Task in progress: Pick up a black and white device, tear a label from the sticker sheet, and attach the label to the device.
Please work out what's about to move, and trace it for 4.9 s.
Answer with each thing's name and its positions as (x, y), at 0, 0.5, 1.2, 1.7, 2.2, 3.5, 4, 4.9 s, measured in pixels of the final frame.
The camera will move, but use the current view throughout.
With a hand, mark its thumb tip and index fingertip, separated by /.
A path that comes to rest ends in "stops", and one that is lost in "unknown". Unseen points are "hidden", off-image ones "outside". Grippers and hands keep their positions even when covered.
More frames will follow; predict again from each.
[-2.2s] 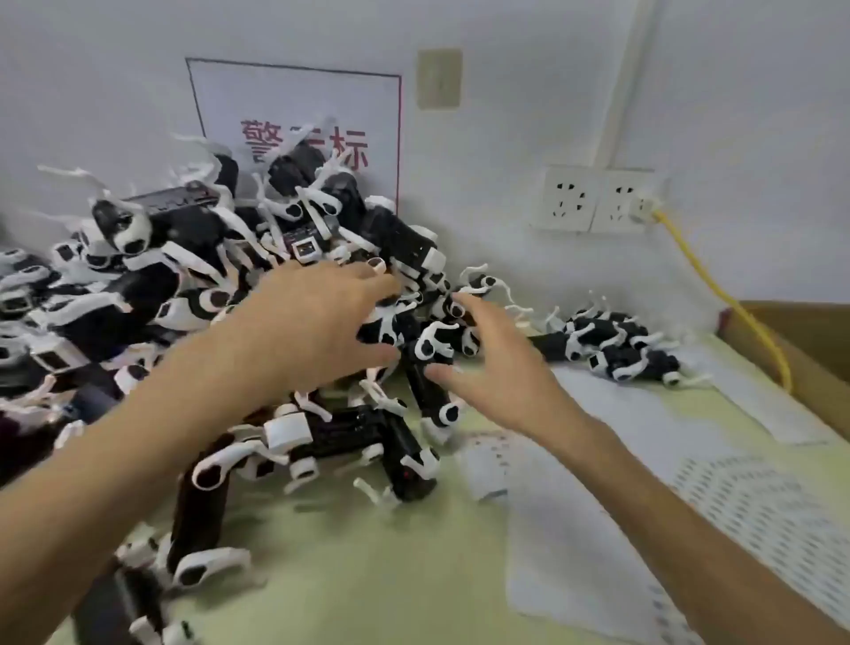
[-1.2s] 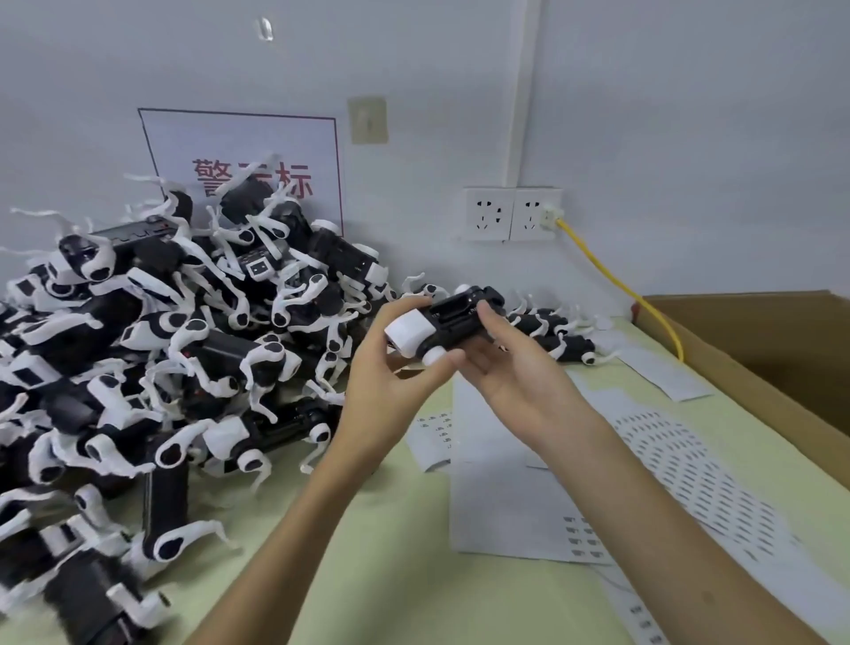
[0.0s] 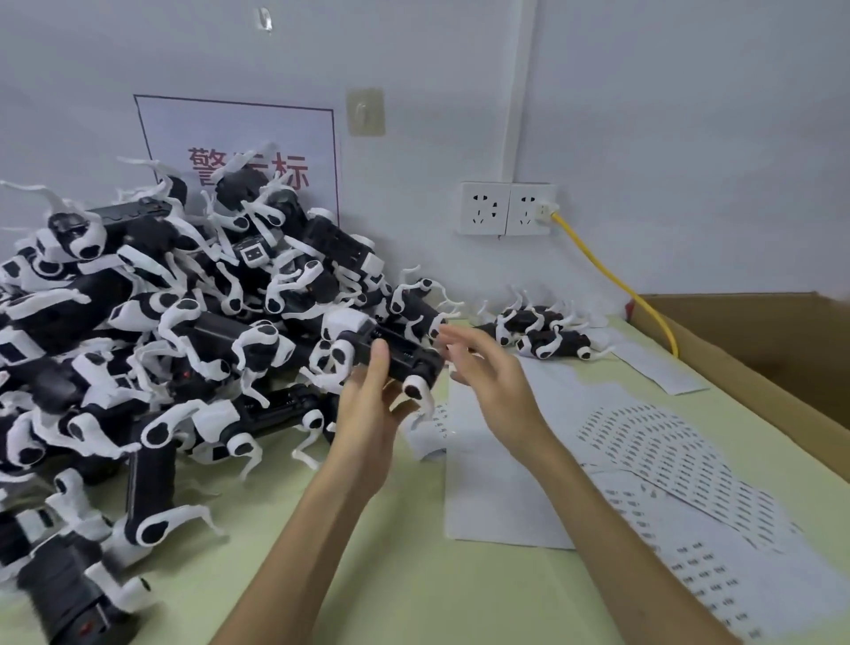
black and white robot dog toy: (385, 351) (396, 379) (366, 386) (366, 388) (372, 386) (372, 384) (366, 377) (370, 377)
white sticker sheet: (428, 432) (432, 447) (432, 407) (431, 407) (435, 411) (415, 448) stops
small white label: hidden hidden hidden hidden hidden (436, 388) (433, 378) (425, 369)
left hand: (383, 336)/(411, 343) (405, 359)/(427, 377) (412, 386)/(402, 376) (414, 387)/(405, 378) (422, 389)/(404, 387) (423, 394)/(414, 391) (422, 388)/(403, 377) (418, 378)/(426, 376)
right hand: (443, 351)/(436, 331) (431, 421)/(425, 418) (424, 379)/(416, 366) (421, 382)/(418, 371) (426, 387)/(427, 391) (433, 376)/(442, 383) (429, 369)/(444, 381) (430, 368)/(430, 363)

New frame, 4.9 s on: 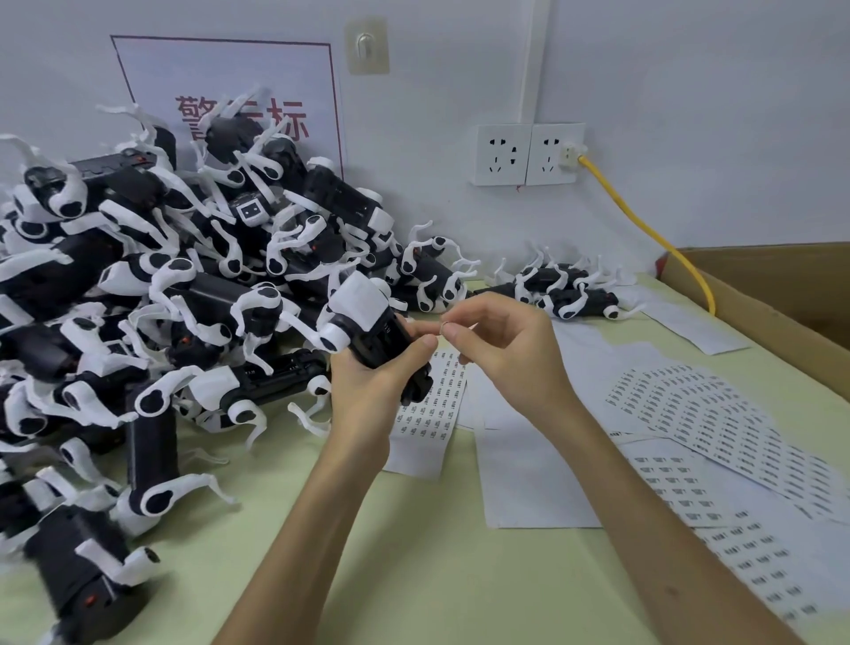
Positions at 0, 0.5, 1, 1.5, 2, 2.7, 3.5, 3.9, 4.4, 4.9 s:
black and white robot dog toy: (379, 338) (374, 337) (359, 336) (362, 342) (369, 342) (366, 335) (388, 320) (377, 321) (339, 320) (351, 309)
small white label: (440, 328) (436, 325) (417, 320) (421, 323) (427, 327) (484, 293) (474, 281) (464, 268) (399, 319) (380, 319)
left hand: (432, 338)/(441, 335) (426, 335)/(420, 338) (412, 327)/(397, 330) (416, 331)/(409, 333) (423, 332)/(419, 336) (370, 321)/(399, 312) (384, 315)/(409, 313) (386, 320)/(399, 312) (370, 316)/(388, 317) (351, 305)/(390, 324)
right hand: (445, 328)/(444, 322) (443, 330)/(439, 325) (448, 321)/(438, 306) (419, 339)/(414, 336) (425, 338)/(422, 336) (480, 302)/(484, 308) (413, 343)/(466, 282) (474, 312)/(456, 284) (433, 340)/(394, 330) (424, 352)/(372, 334)

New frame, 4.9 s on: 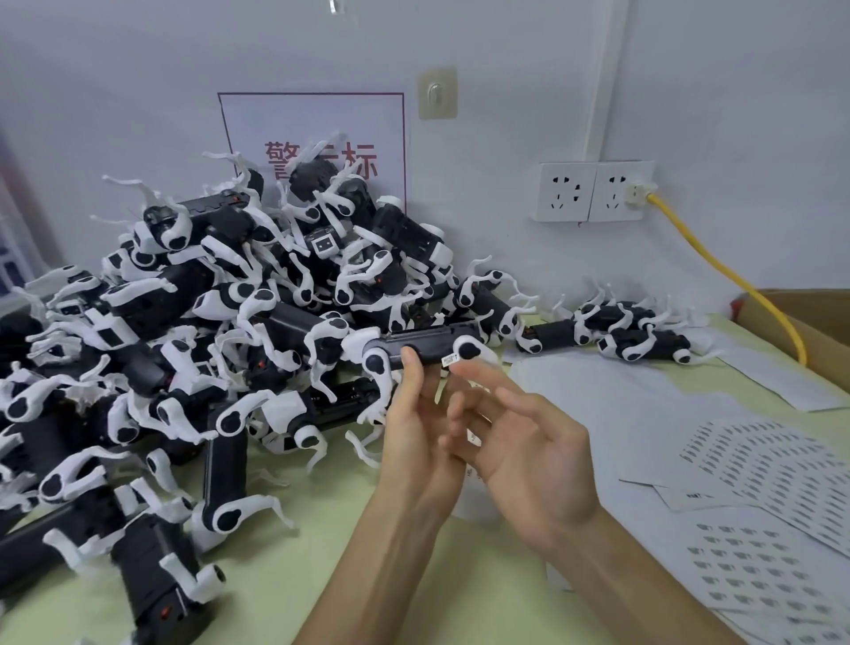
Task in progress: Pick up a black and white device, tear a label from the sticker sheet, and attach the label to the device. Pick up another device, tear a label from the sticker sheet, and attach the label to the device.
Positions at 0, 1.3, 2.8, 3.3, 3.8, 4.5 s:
black and white robot dog toy: (418, 346) (426, 354) (421, 358) (421, 354) (443, 350) outside
black and white robot dog toy: hidden hidden hidden hidden (389, 437) (425, 435)
left hand: (419, 342)/(456, 363) (466, 360)/(483, 380) (448, 363)/(457, 384) (452, 360)/(443, 372) (464, 358)/(473, 356) (460, 381)/(484, 361)
right hand: (494, 395)/(440, 373) (486, 390)/(443, 364) (487, 399)/(435, 376) (513, 396)/(480, 397) (476, 388)/(471, 343) outside/(810, 347)

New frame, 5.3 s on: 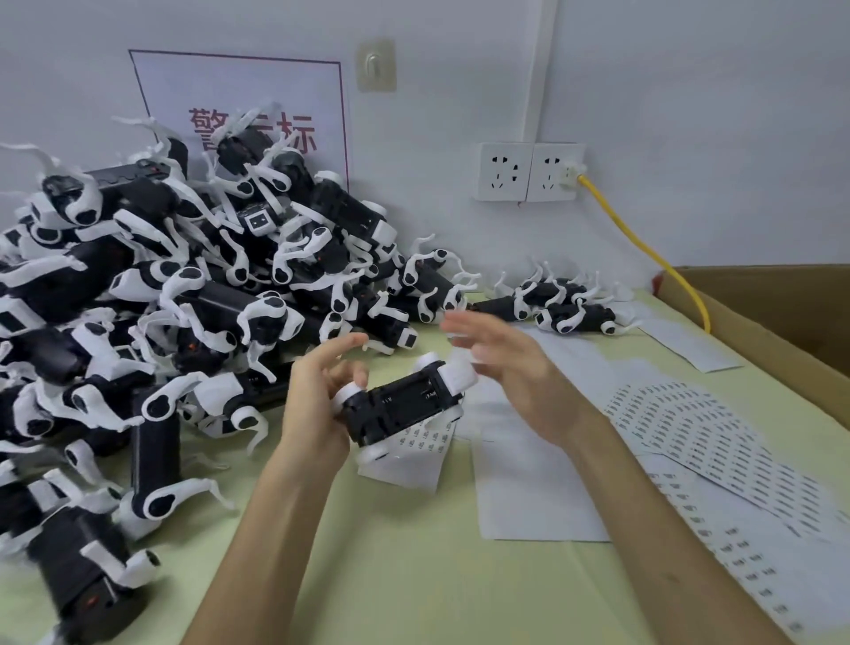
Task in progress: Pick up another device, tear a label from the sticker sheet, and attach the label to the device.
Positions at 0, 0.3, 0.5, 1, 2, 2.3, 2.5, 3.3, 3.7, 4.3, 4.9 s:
black and white robot dog toy: (402, 403) (410, 358) (439, 350) (438, 356) (402, 346) (358, 335) (361, 338) (382, 380) (393, 380) (378, 375) (383, 374)
white sticker sheet: (414, 446) (414, 446) (414, 446) (414, 446) (414, 446) (406, 429) (408, 431) (470, 337) (460, 348) (475, 355) (465, 395)
left hand: (367, 342)/(371, 336) (367, 348)/(382, 351) (416, 351)/(438, 367) (423, 335)/(470, 344) (409, 347)/(426, 348) (357, 323)/(379, 343) (350, 326)/(384, 346) (420, 352)/(423, 355) (415, 352)/(439, 332) (402, 345)/(427, 326) (416, 351)/(441, 333)
right hand: (468, 353)/(444, 321) (445, 352)/(431, 326) (479, 321)/(458, 323) (442, 371)/(442, 299) (432, 345)/(422, 321) (402, 433)/(420, 368) (398, 447)/(413, 389) (473, 315)/(491, 325) (434, 340)/(479, 301) (499, 311)/(496, 316) (450, 341)/(446, 329)

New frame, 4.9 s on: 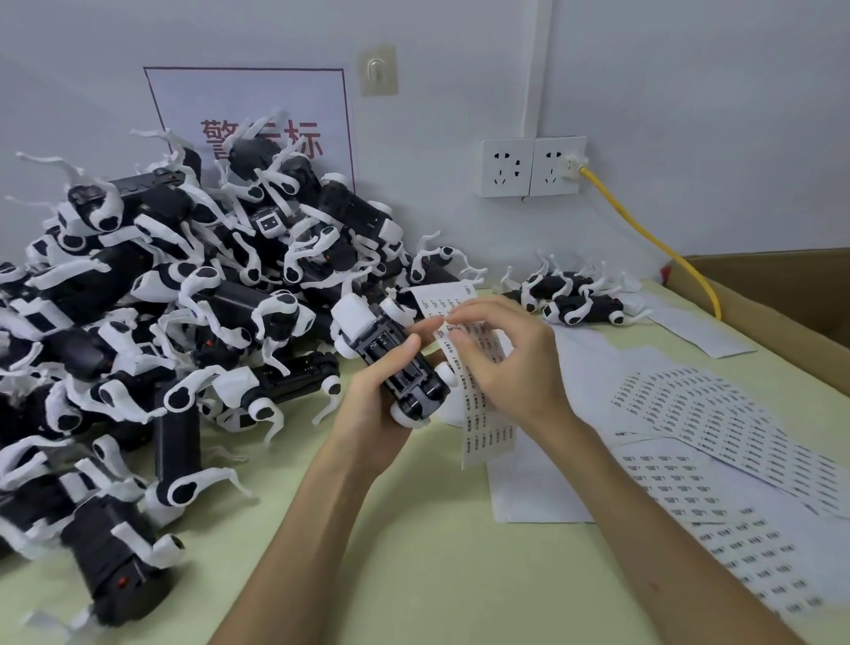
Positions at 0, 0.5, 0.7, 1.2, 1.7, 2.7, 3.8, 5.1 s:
black and white robot dog toy: (392, 359) (392, 358) (395, 360) (404, 361) (384, 356) (334, 340) (392, 366) (410, 359)
white sticker sheet: (471, 372) (466, 378) (474, 382) (477, 410) (436, 404) (449, 393) (476, 430) (476, 430)
small white label: hidden hidden hidden hidden hidden (462, 326) (437, 346) (457, 332)
left hand: (423, 339)/(448, 321) (422, 337)/(444, 315) (427, 339)/(447, 317) (453, 357)/(453, 342) (433, 357)/(429, 340) (382, 322)/(377, 323) (436, 348)/(417, 352) (438, 332)/(446, 345)
right hand: (457, 329)/(453, 318) (447, 341)/(451, 325) (452, 339)/(452, 326) (457, 342)/(448, 349) (441, 351)/(441, 345) (471, 320)/(469, 336) (449, 344)/(444, 345) (460, 329)/(460, 336)

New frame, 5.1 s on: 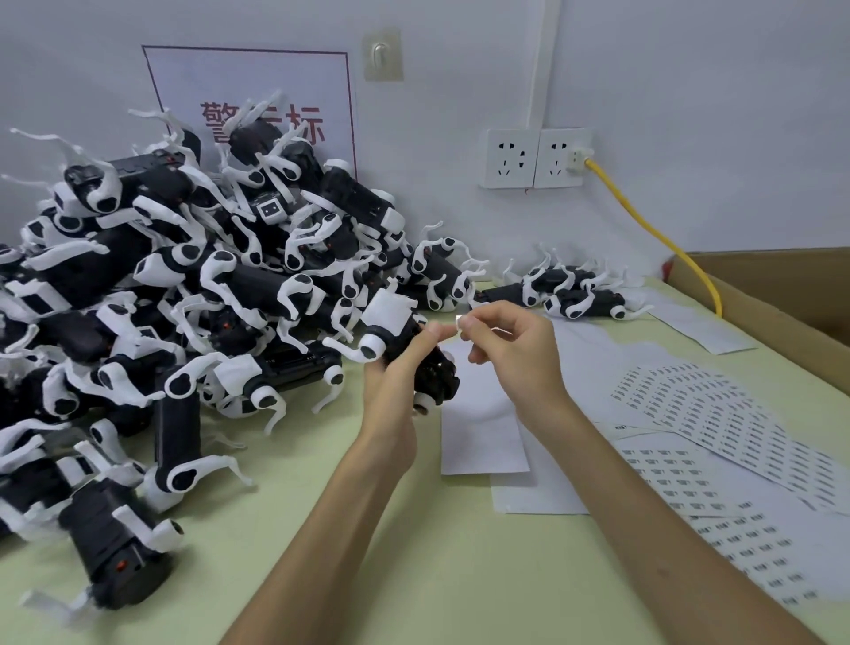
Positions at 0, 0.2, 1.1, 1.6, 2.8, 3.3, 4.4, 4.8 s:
black and white robot dog toy: (412, 348) (415, 347) (406, 327) (385, 314) (387, 307) (382, 312) (366, 322) (384, 323)
small white label: (460, 322) (476, 305) (466, 267) (433, 295) (413, 313) (411, 315) (396, 322) hidden
left hand: (441, 321)/(448, 335) (419, 316)/(439, 333) (405, 315)/(424, 314) (394, 313)/(411, 320) (414, 312)/(435, 335) (413, 315)/(427, 335) (393, 324)/(399, 338) (419, 328)/(407, 348)
right hand: (462, 319)/(462, 326) (482, 306)/(479, 307) (450, 319)/(471, 273) (458, 352)/(424, 306) (431, 376)/(400, 322) (430, 376)/(398, 326) (437, 374)/(401, 339) (481, 336)/(461, 334)

